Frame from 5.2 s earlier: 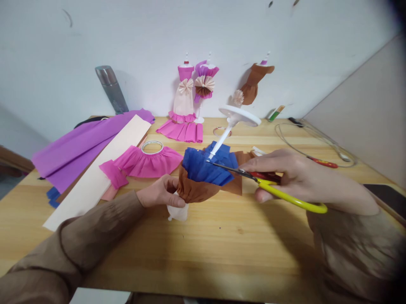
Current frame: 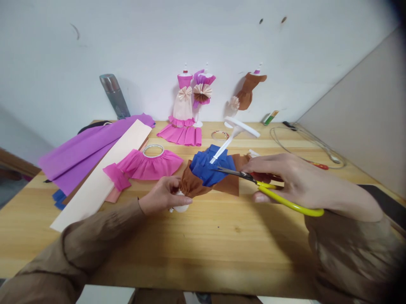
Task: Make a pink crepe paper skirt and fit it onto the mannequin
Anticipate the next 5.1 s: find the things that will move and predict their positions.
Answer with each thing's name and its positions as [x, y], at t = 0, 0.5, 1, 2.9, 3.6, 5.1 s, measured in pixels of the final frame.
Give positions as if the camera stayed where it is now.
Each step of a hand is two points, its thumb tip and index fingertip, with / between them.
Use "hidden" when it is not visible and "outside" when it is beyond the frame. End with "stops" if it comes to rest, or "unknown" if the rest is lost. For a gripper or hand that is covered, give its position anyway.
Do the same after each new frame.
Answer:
mini mannequin in brown and blue paper dress: [204, 171] [205, 171] [192, 156] [197, 166] [194, 161] [196, 158]
scissors with yellow and red handles: [262, 184] [264, 185] [272, 167] [260, 111] [256, 174] [229, 177]
left hand: [194, 202]/[181, 199] [195, 203]/[182, 199] [184, 177]/[178, 180] [195, 195]/[185, 191] [187, 182]/[184, 179] [180, 171]/[174, 174]
right hand: [245, 193]/[247, 186] [248, 194]/[247, 188] [249, 174]/[258, 170] [254, 100]/[241, 113] [241, 183]/[228, 168] [215, 175]/[221, 183]

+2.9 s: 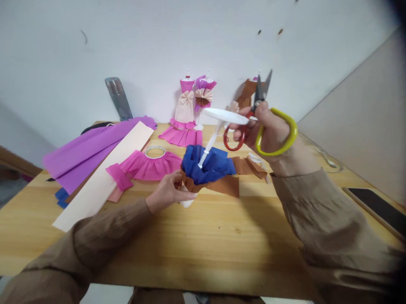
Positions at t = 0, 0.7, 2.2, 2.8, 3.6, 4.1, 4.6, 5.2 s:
scissors with yellow and red handles: [260, 116] [256, 173] [229, 176] [232, 175] [239, 175] [234, 176] [233, 177] [237, 176]
left hand: [197, 195]/[187, 191] [189, 183]/[186, 180] [182, 171]/[176, 174] [183, 174]/[180, 173] [186, 177]/[182, 174] stops
right hand: [255, 105]/[243, 117] [242, 183]/[230, 169] [217, 175]/[222, 183] [219, 173]/[226, 187] [227, 180]/[226, 180] [222, 181]/[227, 186] [219, 180]/[231, 188] [222, 180]/[235, 187]

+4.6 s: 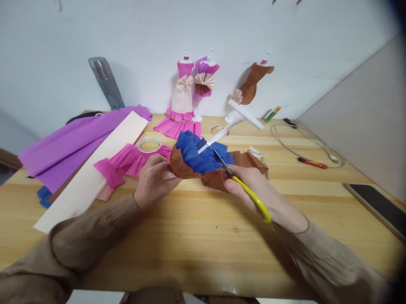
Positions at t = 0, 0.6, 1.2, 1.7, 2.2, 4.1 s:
scissors with yellow and red handles: [235, 178] [239, 177] [238, 180] [236, 180] [236, 179] [198, 207]
right hand: [218, 180]/[230, 186] [221, 179]/[235, 186] [217, 185]/[227, 177] [215, 183]/[229, 179] [216, 181]/[229, 180] [236, 160]/[216, 152]

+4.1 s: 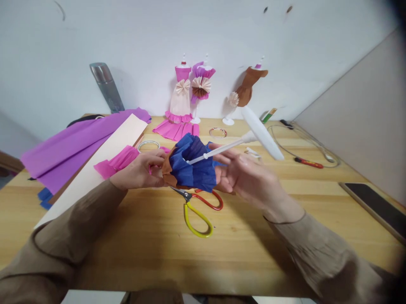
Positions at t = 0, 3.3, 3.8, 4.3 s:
mini mannequin in brown and blue paper dress: [190, 162] [184, 171] stops
scissors with yellow and red handles: [195, 205] [210, 214] stops
right hand: [230, 159]/[212, 152] [201, 210]/[193, 211] [198, 210]/[194, 212] [196, 208]/[193, 213]

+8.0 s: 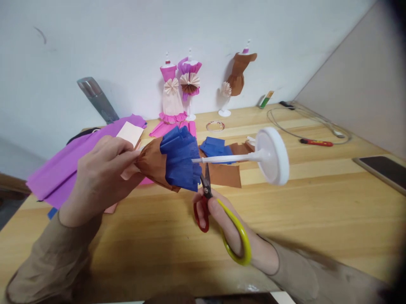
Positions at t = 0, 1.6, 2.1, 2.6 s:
scissors with yellow and red handles: [214, 206] hidden [207, 193] hidden

